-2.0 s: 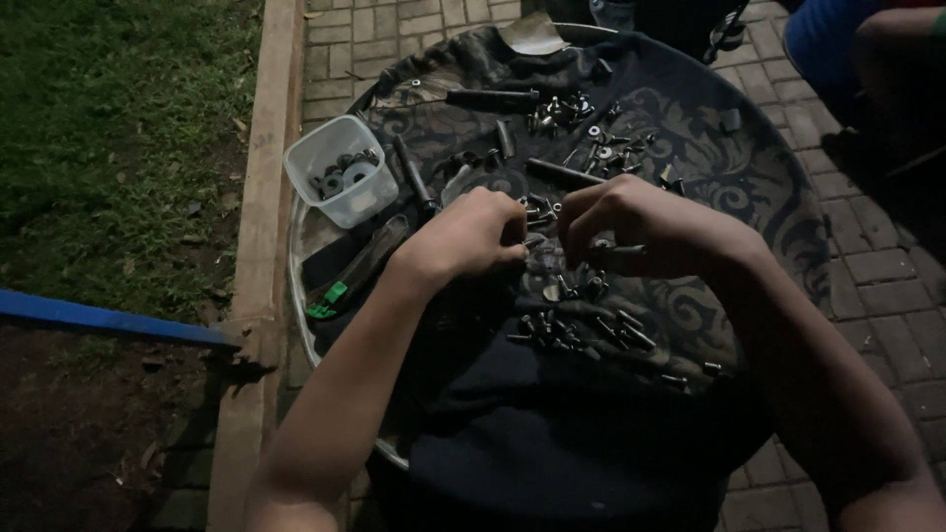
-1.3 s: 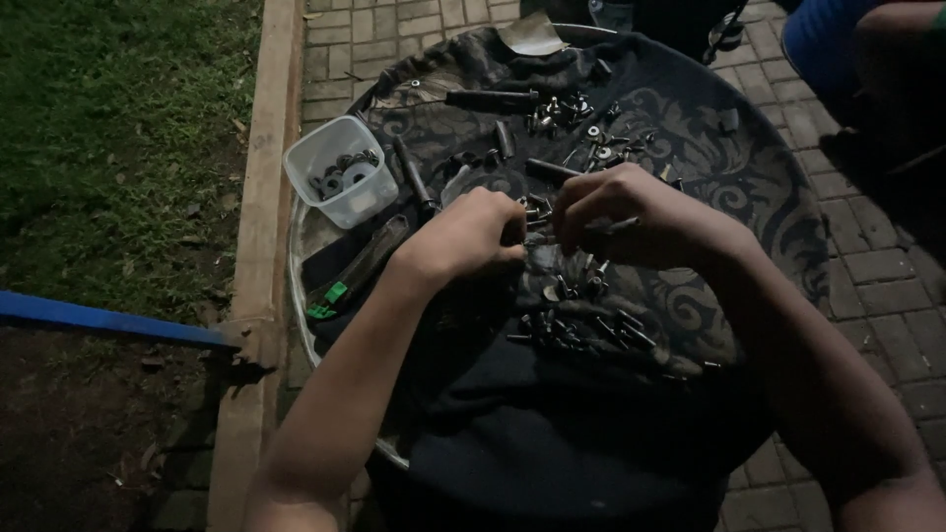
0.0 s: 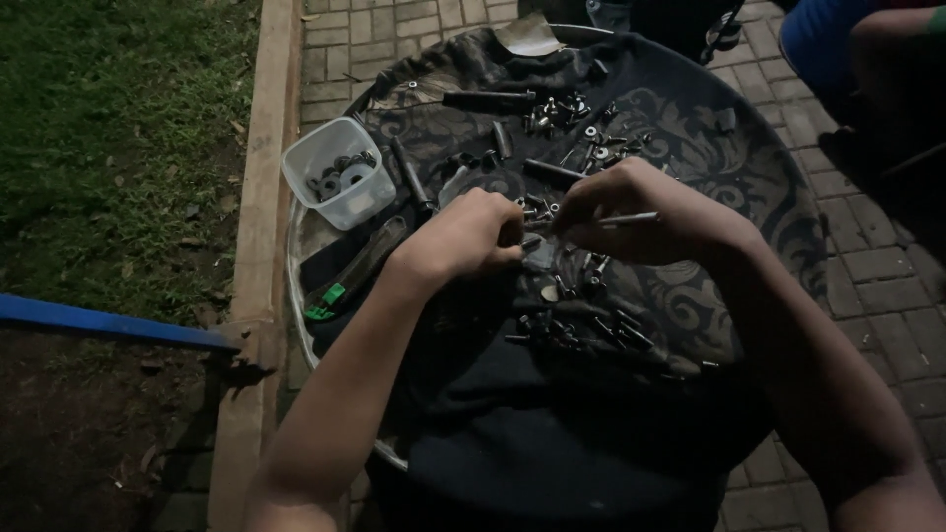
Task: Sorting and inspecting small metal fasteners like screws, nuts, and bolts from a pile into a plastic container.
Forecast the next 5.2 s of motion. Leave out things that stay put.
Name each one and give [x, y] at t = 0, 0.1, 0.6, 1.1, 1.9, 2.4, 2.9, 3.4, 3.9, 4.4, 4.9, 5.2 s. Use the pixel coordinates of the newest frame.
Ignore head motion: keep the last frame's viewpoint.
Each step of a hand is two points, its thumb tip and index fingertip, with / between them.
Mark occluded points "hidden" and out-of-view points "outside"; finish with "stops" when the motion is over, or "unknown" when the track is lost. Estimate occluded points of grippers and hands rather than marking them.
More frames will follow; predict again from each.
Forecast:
thin metal rod: [609, 220] [602, 230] [607, 230] [599, 233] [600, 220] [598, 225] [595, 221] [597, 238] [600, 228] [600, 233] stops
left hand: [516, 257]/[514, 239] [521, 258]/[519, 237] [520, 257]/[516, 235] [519, 257]/[518, 234] [521, 256]/[523, 223] [518, 257]/[521, 232] [520, 257]/[530, 222] [519, 257]/[521, 229] stops

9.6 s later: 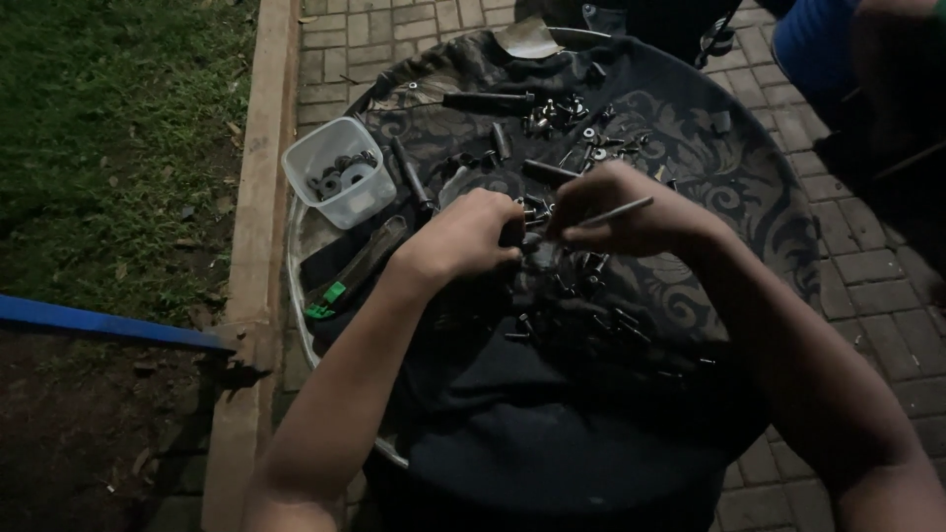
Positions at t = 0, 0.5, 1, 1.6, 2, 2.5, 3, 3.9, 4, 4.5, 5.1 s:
thin metal rod: [603, 217] [601, 221] [603, 214] [602, 218] [599, 225] [600, 227] [592, 236] stops

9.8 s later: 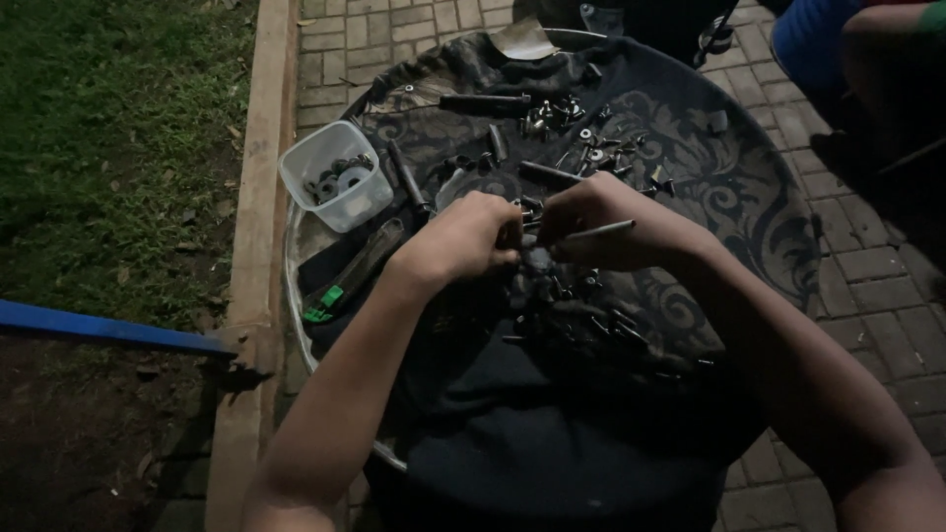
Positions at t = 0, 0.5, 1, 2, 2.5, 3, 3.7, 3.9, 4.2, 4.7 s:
thin metal rod: [590, 232] [591, 230] [596, 220] [599, 212] [599, 210] [606, 200] [605, 200] [603, 213] stops

